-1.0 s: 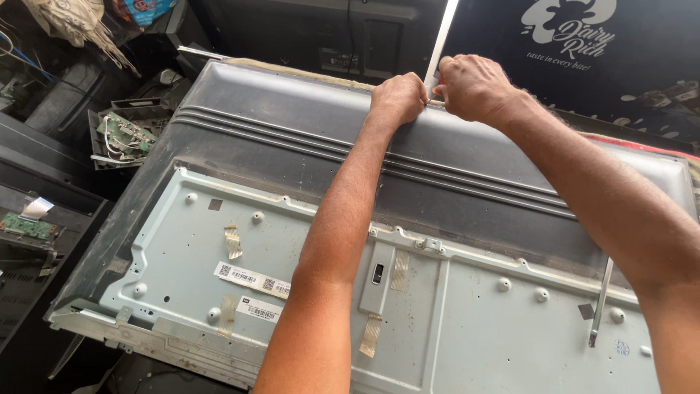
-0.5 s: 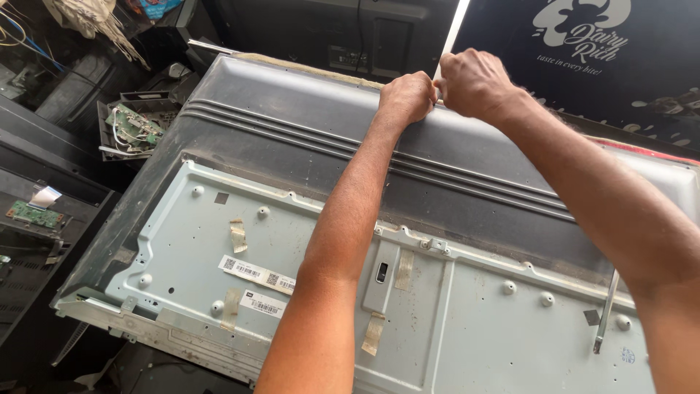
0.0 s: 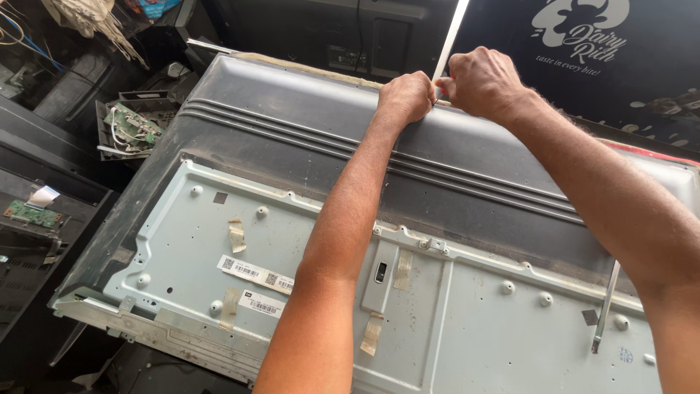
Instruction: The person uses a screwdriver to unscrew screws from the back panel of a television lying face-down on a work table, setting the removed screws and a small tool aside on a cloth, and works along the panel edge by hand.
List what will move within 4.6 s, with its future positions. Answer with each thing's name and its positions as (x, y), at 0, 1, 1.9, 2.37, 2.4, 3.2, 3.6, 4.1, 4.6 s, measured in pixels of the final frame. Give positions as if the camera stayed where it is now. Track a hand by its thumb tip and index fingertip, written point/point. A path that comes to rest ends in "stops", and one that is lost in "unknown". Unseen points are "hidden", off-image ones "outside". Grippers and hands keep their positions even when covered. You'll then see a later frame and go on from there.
small red-handled screwdriver: (444, 81) (448, 82) (440, 81) (441, 89) (441, 87) (437, 86) (440, 87) (443, 83) (375, 72)
left hand: (428, 104)/(430, 101) (351, 86)/(365, 65) (331, 73)/(338, 85) (342, 81)/(343, 86) (342, 81)/(343, 86) (342, 87)/(345, 90) (342, 88)/(345, 89) (345, 85)/(349, 87) (337, 71)/(350, 86)
right hand: (441, 84)/(459, 85) (440, 84)/(460, 85) (434, 81)/(453, 86) (433, 76)/(457, 89) (433, 74)/(458, 86) (431, 80)/(451, 93) (435, 79)/(455, 92) (437, 79)/(451, 80) (350, 76)/(351, 74)

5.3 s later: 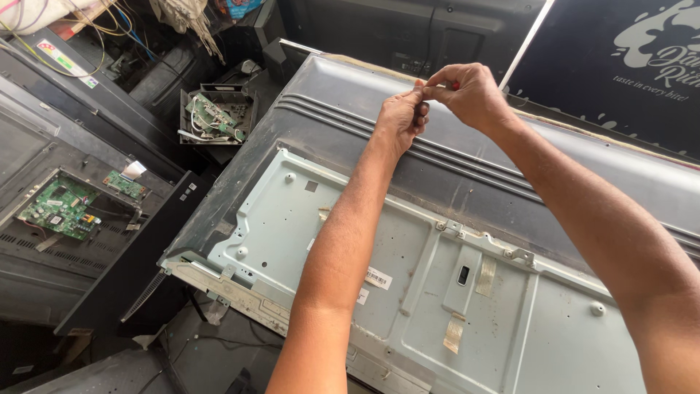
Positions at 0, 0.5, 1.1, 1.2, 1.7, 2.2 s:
right hand: (425, 89)/(429, 87) (449, 87)/(449, 85) (443, 89)/(443, 86) stops

